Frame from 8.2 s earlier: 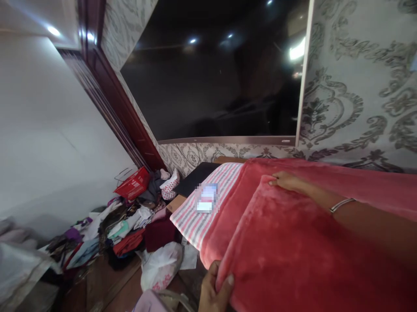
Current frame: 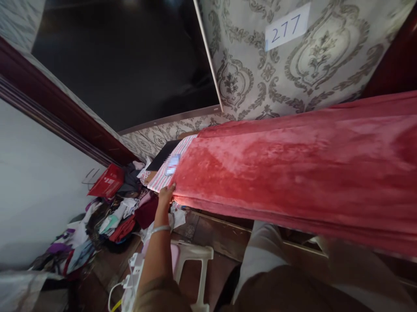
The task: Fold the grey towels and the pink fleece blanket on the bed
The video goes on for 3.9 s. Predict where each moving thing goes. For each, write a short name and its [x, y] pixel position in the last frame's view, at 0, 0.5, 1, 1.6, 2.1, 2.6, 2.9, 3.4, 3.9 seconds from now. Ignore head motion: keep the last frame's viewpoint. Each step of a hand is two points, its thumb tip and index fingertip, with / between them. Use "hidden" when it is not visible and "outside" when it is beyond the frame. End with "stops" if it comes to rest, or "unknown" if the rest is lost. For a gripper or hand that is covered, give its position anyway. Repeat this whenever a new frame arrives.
pink fleece blanket: [306, 169] [317, 168] [286, 163] [283, 163] [269, 153] [271, 153] [275, 156] [317, 159] [317, 159]
left hand: [175, 184]/[172, 189] [226, 163]/[228, 157] [216, 140]/[218, 139] unknown

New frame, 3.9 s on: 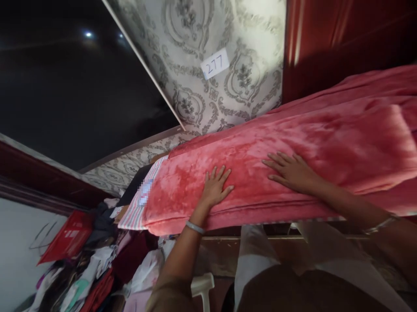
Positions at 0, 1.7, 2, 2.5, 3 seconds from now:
pink fleece blanket: [270, 160] [270, 160] [270, 160] [269, 152] [267, 143]
left hand: [233, 187]/[230, 170] [260, 159]/[253, 148] [257, 158]/[252, 148] [255, 158]/[251, 147] [254, 159]/[251, 148]
right hand: [266, 175]/[262, 162] [322, 187]/[306, 176] outside unknown

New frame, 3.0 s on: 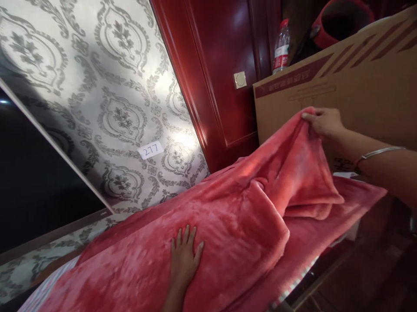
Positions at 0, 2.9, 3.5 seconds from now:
pink fleece blanket: [199, 234] [197, 239] [197, 246]
right hand: [301, 115]/[304, 117] [277, 191]/[282, 184] [346, 202]/[332, 195]

